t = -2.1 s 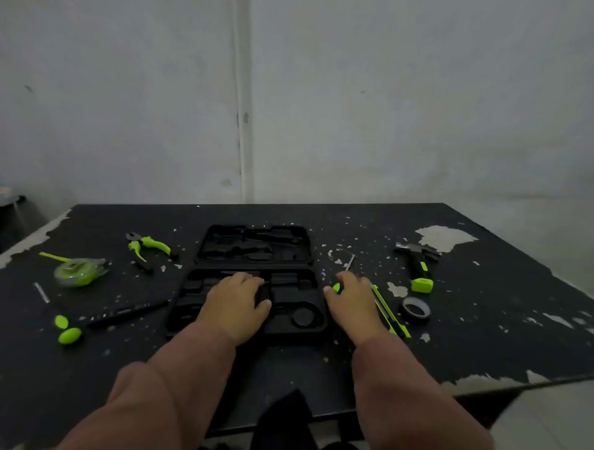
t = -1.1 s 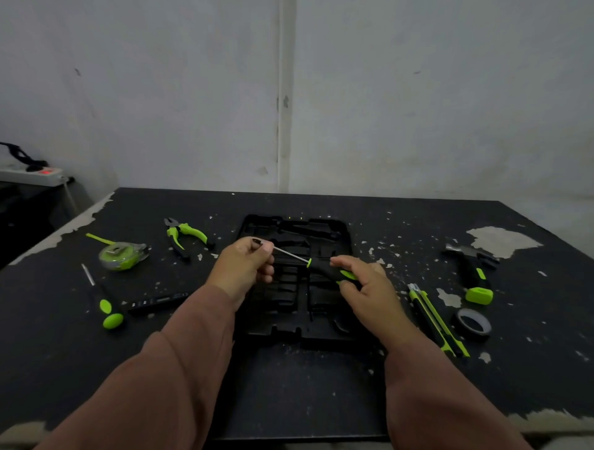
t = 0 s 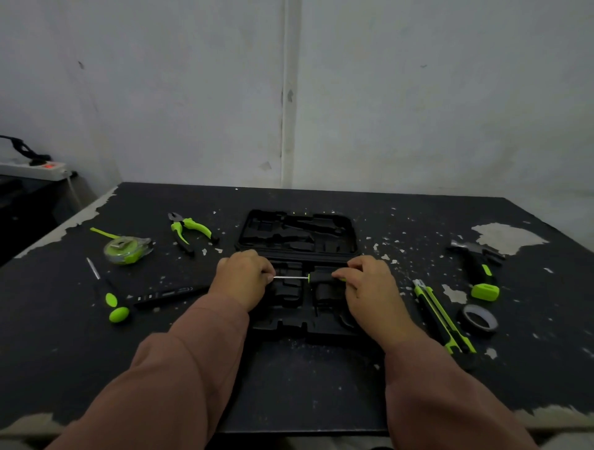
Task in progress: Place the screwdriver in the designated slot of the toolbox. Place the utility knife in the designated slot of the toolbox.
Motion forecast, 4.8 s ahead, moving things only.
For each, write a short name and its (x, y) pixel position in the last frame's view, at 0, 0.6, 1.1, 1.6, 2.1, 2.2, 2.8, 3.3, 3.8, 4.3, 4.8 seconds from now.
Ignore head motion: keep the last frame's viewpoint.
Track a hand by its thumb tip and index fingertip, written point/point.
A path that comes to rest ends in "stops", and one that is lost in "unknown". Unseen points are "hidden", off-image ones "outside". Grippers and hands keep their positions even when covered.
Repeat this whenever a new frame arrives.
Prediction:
green utility knife: (443, 317) (443, 317) (443, 317) (431, 305) (370, 264) (351, 261) (278, 302) (276, 306) (279, 311) (279, 312) (289, 309)
left hand: (271, 269)/(276, 271) (266, 271)/(273, 270) (322, 284)/(316, 260) (351, 302)/(345, 275) (373, 310)/(370, 279) (341, 297)/(347, 281) (250, 292)/(261, 283) (245, 298)/(256, 283) (277, 352)/(272, 305) (275, 346)/(271, 309) (303, 310)/(285, 295)
right hand: (351, 282)/(334, 274) (342, 277)/(332, 269) (389, 292)/(380, 282) (431, 309)/(424, 289) (360, 257)/(399, 223) (356, 250)/(396, 224) (310, 299)/(307, 295) (306, 292)/(295, 290) (281, 351)/(287, 318) (282, 351)/(290, 321) (300, 323)/(291, 296)

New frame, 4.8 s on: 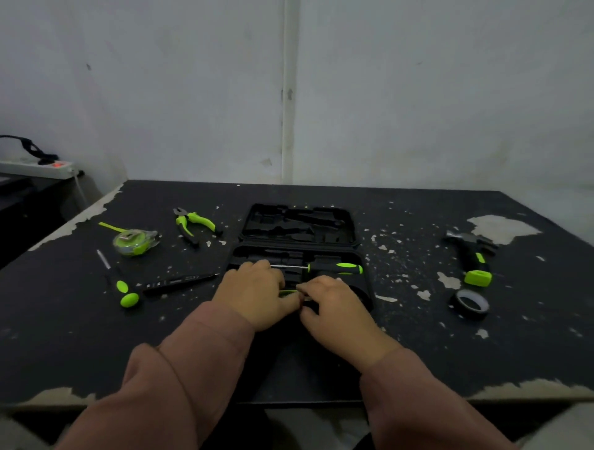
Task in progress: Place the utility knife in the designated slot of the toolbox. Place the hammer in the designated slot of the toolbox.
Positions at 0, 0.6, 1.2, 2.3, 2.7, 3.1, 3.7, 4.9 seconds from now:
small claw hammer: (473, 259) (478, 252) (453, 247) (328, 201) (323, 210) (319, 219) stops
left hand: (303, 294)/(286, 282) (401, 281)/(390, 259) (404, 266)/(400, 258) (310, 212)/(316, 186) (298, 216)/(300, 201) (291, 211)/(294, 205) (287, 209)/(289, 212) (288, 207)/(273, 201)
right hand: (300, 306)/(291, 282) (460, 268)/(464, 256) (453, 249)/(448, 241) (348, 191)/(347, 184) (345, 204)/(349, 194) (342, 218)/(344, 216) (341, 226)/(341, 230) (335, 229)/(342, 235)

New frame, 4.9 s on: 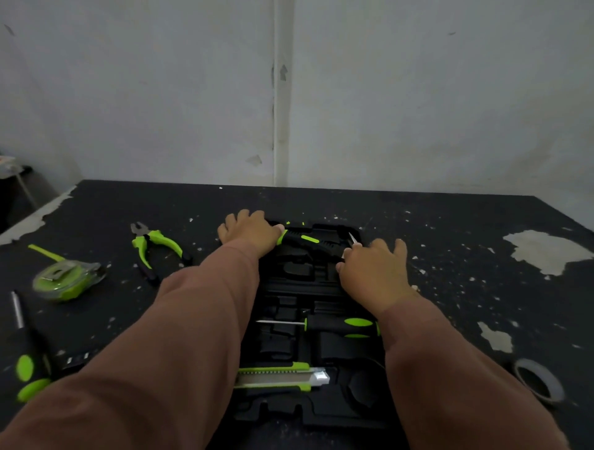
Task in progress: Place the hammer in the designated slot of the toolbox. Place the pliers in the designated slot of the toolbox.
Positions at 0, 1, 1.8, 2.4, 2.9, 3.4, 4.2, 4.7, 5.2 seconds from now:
small claw hammer: (320, 244) (318, 244) (302, 239) (312, 244) stops
green-handled pliers: (152, 244) (152, 244) (152, 244) (149, 242) (152, 238) (234, 225) (276, 261) (267, 263) (262, 263)
left hand: (280, 224)/(262, 213) (281, 226)/(267, 218) (229, 232)/(227, 218) (147, 254)/(143, 239) (144, 237)/(144, 238) (258, 237)/(258, 234) (247, 248)/(255, 246) (233, 244)/(247, 249) (237, 250)/(245, 250)
right hand: (342, 258)/(350, 263) (321, 258)/(339, 262) (287, 258)/(298, 244) (170, 257)/(180, 235) (185, 230)/(185, 225) (251, 268)/(269, 201) (297, 268)/(289, 235) (283, 271)/(281, 256) (269, 278)/(273, 255)

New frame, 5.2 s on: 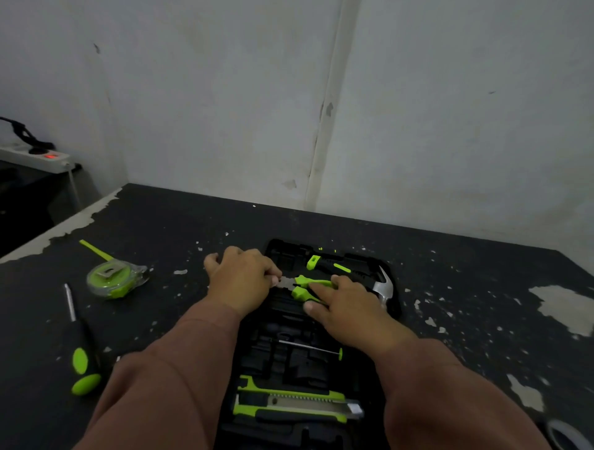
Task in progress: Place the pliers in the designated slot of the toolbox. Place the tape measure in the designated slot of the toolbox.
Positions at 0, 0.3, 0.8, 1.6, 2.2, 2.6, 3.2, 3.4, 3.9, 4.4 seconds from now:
green tape measure: (115, 278) (115, 278) (115, 278) (115, 278) (115, 278) (115, 278) (120, 279) (126, 272) (162, 248) (242, 254)
left hand: (276, 270)/(282, 271) (275, 270)/(280, 272) (274, 273)/(276, 265) (285, 279)/(262, 258) (285, 279)/(261, 262) (275, 275)/(255, 254) (105, 249)/(104, 234) (133, 276)/(107, 249) (157, 247)/(161, 242) (223, 242)/(240, 247)
right hand: (306, 302)/(308, 279) (294, 310)/(307, 277) (290, 309)/(302, 281) (300, 290)/(312, 284) (310, 300)/(318, 288) (309, 297)/(306, 288) (149, 291)/(158, 267) (134, 287)/(151, 251) (180, 249)/(170, 213) (245, 255)/(241, 227)

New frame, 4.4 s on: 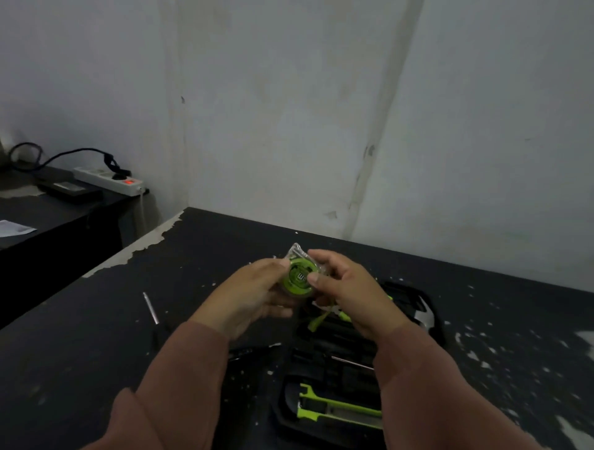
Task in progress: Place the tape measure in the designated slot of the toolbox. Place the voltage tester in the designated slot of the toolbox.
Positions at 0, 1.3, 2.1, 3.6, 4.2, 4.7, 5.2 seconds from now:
green tape measure: (301, 275) (329, 278) (334, 278) (338, 278) (334, 274) (331, 281) (331, 281)
black voltage tester pen: (221, 357) (221, 357) (221, 357) (221, 357) (221, 357) (221, 357) (238, 362)
left hand: (289, 263)/(300, 269) (321, 278)/(323, 257) (344, 304)/(345, 271) (345, 291)/(340, 271) (349, 294)/(346, 271) (317, 332)/(323, 301) (229, 359)/(227, 328)
right hand: (306, 276)/(303, 251) (336, 271)/(338, 262) (365, 281)/(352, 275) (350, 287)/(333, 276) (359, 290)/(359, 284) (314, 333)/(307, 313) (253, 368)/(254, 340)

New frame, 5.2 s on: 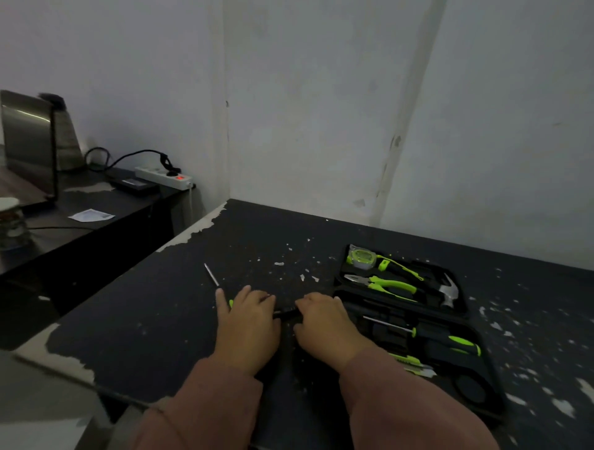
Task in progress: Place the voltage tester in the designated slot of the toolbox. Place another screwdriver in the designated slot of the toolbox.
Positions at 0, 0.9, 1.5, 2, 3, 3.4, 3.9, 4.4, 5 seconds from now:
black voltage tester pen: (287, 314) (368, 308) (363, 320) (365, 321) (353, 318) (350, 319) (356, 321) stops
left hand: (279, 312)/(276, 290) (351, 312)/(358, 291) (340, 305)/(354, 300) (343, 302)/(354, 302) (346, 309)/(331, 288) (343, 310)/(339, 300) (344, 307)/(344, 302) (318, 298)/(321, 277) (226, 313)/(220, 286)
right hand: (298, 321)/(297, 301) (396, 306)/(386, 300) (395, 321)/(380, 316) (395, 327)/(379, 321) (366, 327)/(354, 302) (360, 323)/(354, 310) (375, 328)/(368, 322) (330, 328)/(327, 311) (233, 318)/(231, 306)

